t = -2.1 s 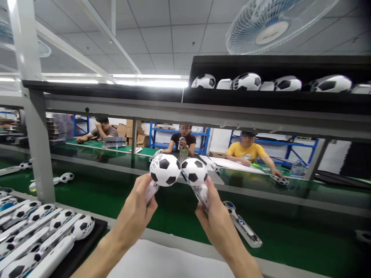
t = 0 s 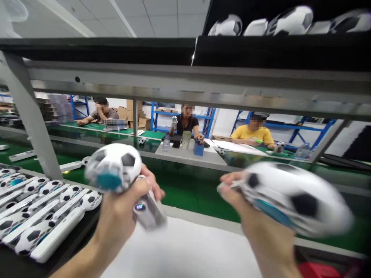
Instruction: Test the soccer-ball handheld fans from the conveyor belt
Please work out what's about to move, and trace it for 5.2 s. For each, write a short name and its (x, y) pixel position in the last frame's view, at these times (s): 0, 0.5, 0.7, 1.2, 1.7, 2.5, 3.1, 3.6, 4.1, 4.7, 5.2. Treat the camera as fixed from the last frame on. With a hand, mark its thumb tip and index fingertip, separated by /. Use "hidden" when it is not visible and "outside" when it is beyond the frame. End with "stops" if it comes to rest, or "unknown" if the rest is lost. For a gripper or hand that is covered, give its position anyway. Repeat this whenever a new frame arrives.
soccer-ball handheld fan: (128, 189) (133, 175) (135, 171) (154, 181) (162, 178) (195, 185) stops
soccer-ball handheld fan: (284, 197) (228, 191) (216, 190) (198, 188) (187, 177) hidden (123, 198) (145, 197) hidden (185, 191) (200, 188)
soccer-ball handheld fan: (74, 165) (74, 165) (74, 165) (74, 165) (74, 165) (74, 165) (74, 165) (74, 165) (74, 165) (74, 165) (129, 174)

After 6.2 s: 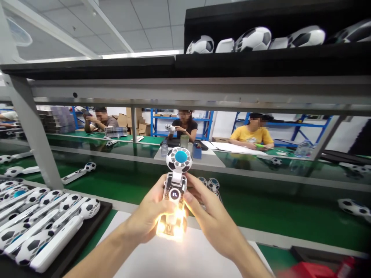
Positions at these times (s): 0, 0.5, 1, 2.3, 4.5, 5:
soccer-ball handheld fan: hidden (191, 199) (188, 203) (195, 222) (115, 199) (104, 196)
left hand: (182, 203)/(180, 184) (187, 209)/(183, 189) (188, 226)/(185, 191) (200, 267)/(192, 205) (146, 198)/(143, 204) (161, 180)/(156, 185)
right hand: (184, 189)/(177, 172) (188, 192)/(177, 181) (188, 191)/(178, 187) (193, 198)/(203, 158) (151, 241)/(152, 210) (153, 219)/(150, 214)

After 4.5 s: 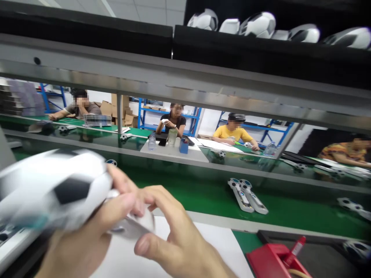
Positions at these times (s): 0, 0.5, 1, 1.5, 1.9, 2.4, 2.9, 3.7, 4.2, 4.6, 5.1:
soccer-ball handheld fan: (81, 197) hidden hidden hidden (157, 170) (178, 181) (210, 183) stops
soccer-ball handheld fan: (111, 164) (111, 164) (111, 164) (111, 164) (111, 164) (115, 174) hidden (179, 156) (173, 167) (175, 168) (178, 172)
soccer-ball handheld fan: hidden (10, 169) (10, 169) (10, 169) (10, 169) (10, 169) (10, 169) (10, 169) (10, 169) (76, 172) (82, 174)
left hand: (129, 192)/(125, 199) (148, 172)/(142, 177) (148, 171)/(142, 178) (153, 171)/(151, 169) (135, 182)/(133, 172) (127, 175)/(127, 178) (148, 166)/(144, 158) (117, 169)/(121, 163) (104, 180)/(104, 168) (104, 182)/(103, 170) (104, 183)/(105, 170)
right hand: (133, 243)/(136, 205) (136, 214)/(133, 209) (134, 208)/(131, 197) (146, 197)/(148, 186) (170, 179)/(168, 180) (182, 182)/(181, 188) (177, 177)/(175, 172) (177, 183)/(177, 165) (174, 195)/(172, 168) (173, 195)/(170, 170) (175, 197)/(174, 164)

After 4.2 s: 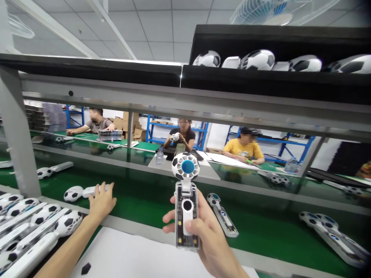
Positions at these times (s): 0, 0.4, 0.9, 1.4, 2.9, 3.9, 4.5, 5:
soccer-ball handheld fan: (187, 201) (188, 202) (191, 206) (192, 208) hidden (209, 213) (234, 222) (289, 241)
soccer-ball handheld fan: (87, 192) (91, 193) (97, 194) (103, 196) (124, 203) (151, 179) (166, 210) (189, 238)
left hand: (111, 196)/(112, 184) (111, 198)/(111, 185) (111, 200)/(113, 186) (116, 199)/(119, 187) (123, 211)/(120, 209) (151, 196)/(151, 181) (165, 225)/(175, 198) (190, 277)/(189, 224)

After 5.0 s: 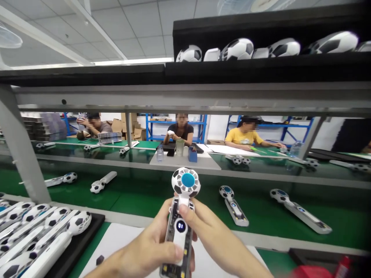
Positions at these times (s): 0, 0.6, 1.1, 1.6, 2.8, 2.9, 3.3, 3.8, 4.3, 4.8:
soccer-ball handheld fan: (181, 222) (181, 223) (177, 220) (169, 220) hidden hidden (203, 202) (208, 208) (213, 209) (213, 209)
soccer-ball handheld fan: (103, 182) (103, 182) (103, 182) (103, 182) (131, 185) (132, 186) (135, 188) (149, 194) (156, 197) (164, 189)
left hand: (185, 255)/(186, 212) (191, 250)/(186, 211) (186, 248)/(185, 208) (177, 214)/(178, 207) (134, 198)/(132, 187) (134, 197)/(133, 187) (136, 196)/(138, 189) (145, 179)/(148, 181) (143, 177)/(152, 177) (153, 187)/(155, 166)

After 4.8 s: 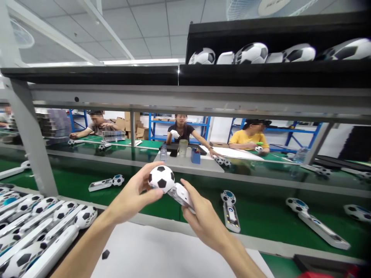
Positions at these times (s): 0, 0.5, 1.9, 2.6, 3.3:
soccer-ball handheld fan: (173, 188) (179, 205) (172, 207) (172, 205) (176, 204)
left hand: (163, 185)/(164, 164) (164, 186)/(159, 157) (164, 190)/(156, 175) (160, 181)/(153, 165) (160, 182)/(155, 167)
right hand: (187, 207)/(178, 184) (189, 222)/(173, 210) (186, 222)/(170, 203) (181, 230)/(170, 195) (181, 229)/(175, 191)

